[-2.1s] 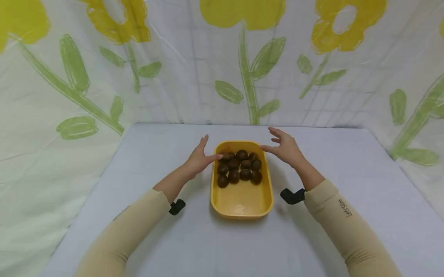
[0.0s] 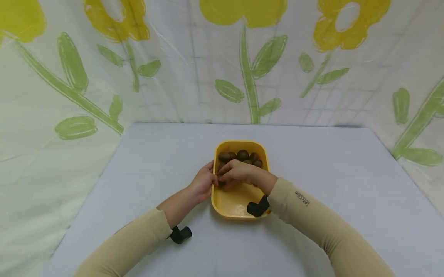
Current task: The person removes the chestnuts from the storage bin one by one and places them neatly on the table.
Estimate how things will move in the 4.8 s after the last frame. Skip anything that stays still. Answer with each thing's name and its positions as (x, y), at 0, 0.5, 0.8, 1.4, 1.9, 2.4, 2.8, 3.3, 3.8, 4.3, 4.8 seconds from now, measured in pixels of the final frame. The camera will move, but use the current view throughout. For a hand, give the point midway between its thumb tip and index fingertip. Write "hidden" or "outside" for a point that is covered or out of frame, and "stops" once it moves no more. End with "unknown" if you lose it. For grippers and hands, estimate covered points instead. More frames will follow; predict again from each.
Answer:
brown chestnut: (223, 182) (222, 181) (222, 176) (233, 163) (251, 155) (266, 153) (275, 153) (282, 155) (281, 159) stops
right hand: (215, 178) (215, 177) (217, 174) (229, 160) (246, 153) (260, 151) (271, 151) (278, 152) (278, 157) stops

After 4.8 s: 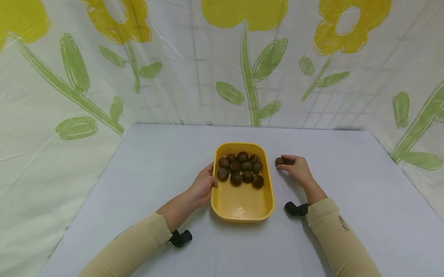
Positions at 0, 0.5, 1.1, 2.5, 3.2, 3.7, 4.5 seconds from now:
brown chestnut: (236, 179) (236, 179) (236, 179) (236, 179) (233, 182) (234, 177) (256, 159)
right hand: (277, 161) (281, 150) (266, 142) (228, 173) (228, 181) (230, 179) (252, 159)

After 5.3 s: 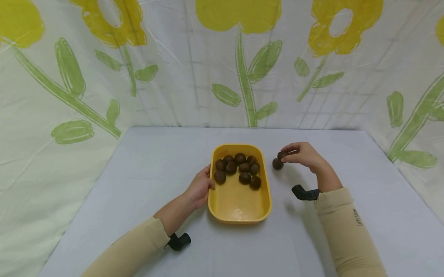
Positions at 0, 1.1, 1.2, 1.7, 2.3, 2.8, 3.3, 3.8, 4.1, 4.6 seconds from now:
brown chestnut: (282, 156) (298, 163) stops
right hand: (279, 156) (295, 162) (295, 162) (295, 163) (295, 158) (283, 149) (268, 145) (251, 143) (242, 146) (227, 157)

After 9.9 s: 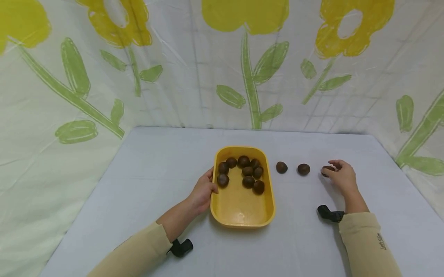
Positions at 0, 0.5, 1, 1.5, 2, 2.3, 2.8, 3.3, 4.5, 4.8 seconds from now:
brown chestnut: (248, 171) (248, 171) (248, 171) (248, 171) (246, 172) (241, 173) (239, 171) (247, 161) (313, 154) (325, 156)
right hand: (323, 165) (306, 145) (255, 146) (240, 165) (239, 171) (237, 176) (235, 174) (241, 165) (309, 152) (321, 155)

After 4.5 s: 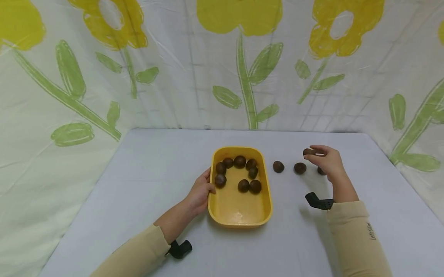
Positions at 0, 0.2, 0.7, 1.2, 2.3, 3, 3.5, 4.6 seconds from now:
brown chestnut: (309, 153) (321, 155) (334, 161) (348, 167) (346, 168) stops
right hand: (305, 151) (317, 154) unknown

